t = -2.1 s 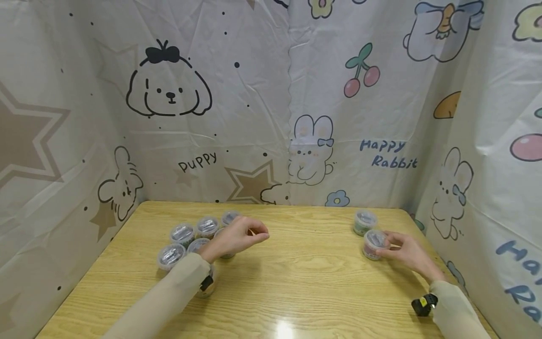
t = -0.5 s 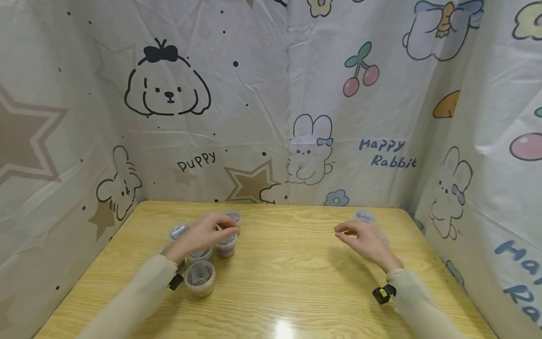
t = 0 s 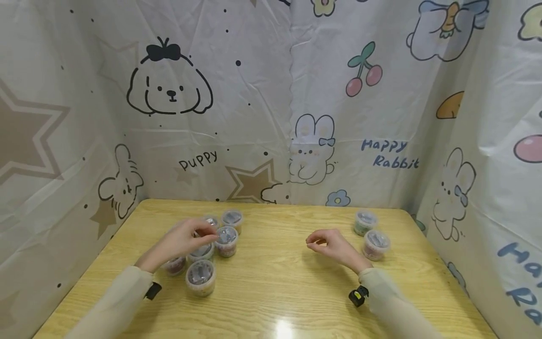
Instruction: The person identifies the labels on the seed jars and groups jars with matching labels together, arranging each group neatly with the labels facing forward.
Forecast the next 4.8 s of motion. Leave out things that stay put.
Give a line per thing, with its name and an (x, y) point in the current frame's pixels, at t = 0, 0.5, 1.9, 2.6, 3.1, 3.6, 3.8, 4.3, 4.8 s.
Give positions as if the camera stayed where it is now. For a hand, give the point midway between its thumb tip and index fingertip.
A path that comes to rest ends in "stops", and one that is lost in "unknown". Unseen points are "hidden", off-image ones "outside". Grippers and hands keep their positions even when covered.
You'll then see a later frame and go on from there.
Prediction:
clear lidded seed jar with yellow label: (201, 278) (201, 278) (203, 277) (211, 274) (232, 251) (259, 232) (265, 228) (270, 228) (274, 227)
left hand: (219, 237) (204, 250) (196, 281) (203, 276) (225, 252) (253, 226) (260, 220) (266, 220) (269, 219)
right hand: (305, 242) (283, 248) (214, 276) (219, 271) (240, 248) (267, 226) (272, 222) (278, 220) (277, 221)

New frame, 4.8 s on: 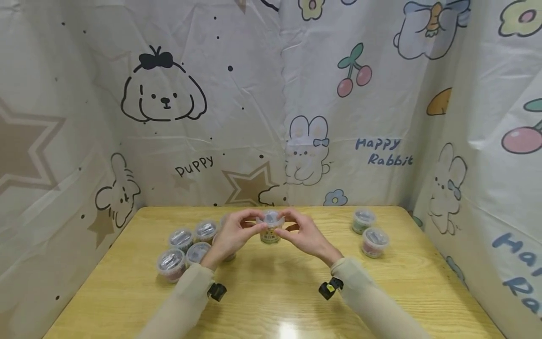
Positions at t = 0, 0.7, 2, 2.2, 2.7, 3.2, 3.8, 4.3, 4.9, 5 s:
clear lidded seed jar with yellow label: (271, 228) (272, 229) (276, 230) (278, 229) (283, 230) (291, 233) (300, 236) (306, 242) (315, 245) (318, 246)
left hand: (267, 221) (269, 222) (272, 226) (275, 227) (278, 230) (285, 234) (294, 238) (301, 242) (310, 244) (313, 246)
right hand: (275, 223) (277, 224) (281, 228) (283, 229) (288, 232) (295, 236) (304, 239) (310, 244) (321, 248) (324, 249)

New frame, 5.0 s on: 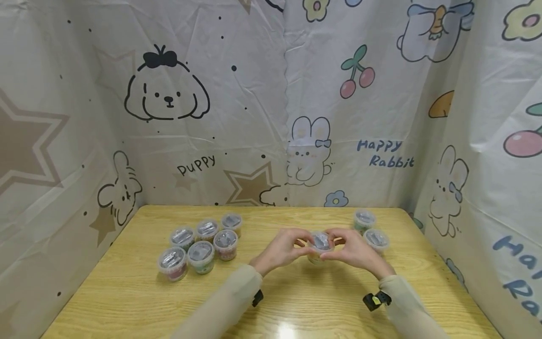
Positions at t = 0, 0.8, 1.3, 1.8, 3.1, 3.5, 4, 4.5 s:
clear lidded seed jar with yellow label: (318, 247) (342, 253) (364, 259) (379, 266) (386, 268) stops
left hand: (314, 246) (325, 248) (317, 247) (313, 247) (309, 249) (306, 249) (305, 248) (301, 248)
right hand: (325, 250) (347, 255) (369, 260) (381, 267) (392, 272) (394, 273) (391, 269) (388, 242)

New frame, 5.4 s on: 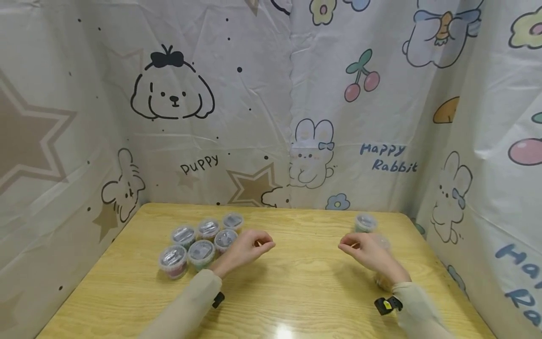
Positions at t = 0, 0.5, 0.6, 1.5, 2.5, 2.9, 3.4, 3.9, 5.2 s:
clear lidded seed jar with purple label: (225, 241) (225, 241) (225, 241) (225, 241) (225, 241) (226, 244) (233, 246) (245, 245) (269, 238)
left hand: (274, 243) (257, 237) (253, 235) (225, 233) (219, 242) (224, 243) (229, 248) (242, 245) (267, 230)
right hand: (336, 245) (308, 247) (303, 247) (272, 257) (242, 247) (235, 242) (238, 248) (251, 245) (272, 231)

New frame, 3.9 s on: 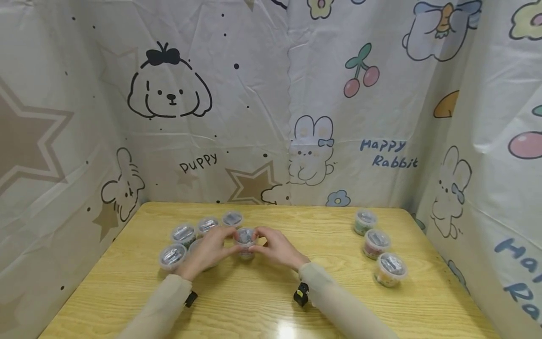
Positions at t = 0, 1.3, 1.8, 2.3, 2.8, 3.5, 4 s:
clear lidded seed jar with purple label: (246, 243) (269, 236) (272, 238) (272, 237) (272, 236) (277, 233) (279, 230)
left hand: (242, 243) (267, 228) (270, 226) (269, 225) (269, 227) (275, 228) (275, 227)
right hand: (251, 243) (272, 228) (276, 227) (277, 226) (278, 229) stops

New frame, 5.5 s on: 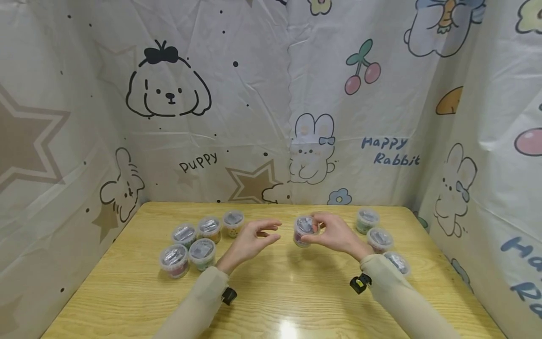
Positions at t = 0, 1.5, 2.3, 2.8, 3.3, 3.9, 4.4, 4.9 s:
clear lidded seed jar with purple label: (305, 231) (346, 237) (351, 242) stops
left hand: (281, 228) (279, 234) (279, 239) (279, 241) (275, 240) (259, 229) (244, 217) (230, 227)
right hand: (308, 234) (347, 239) (354, 245) (353, 244) (344, 236) (310, 234) (288, 239) (275, 249)

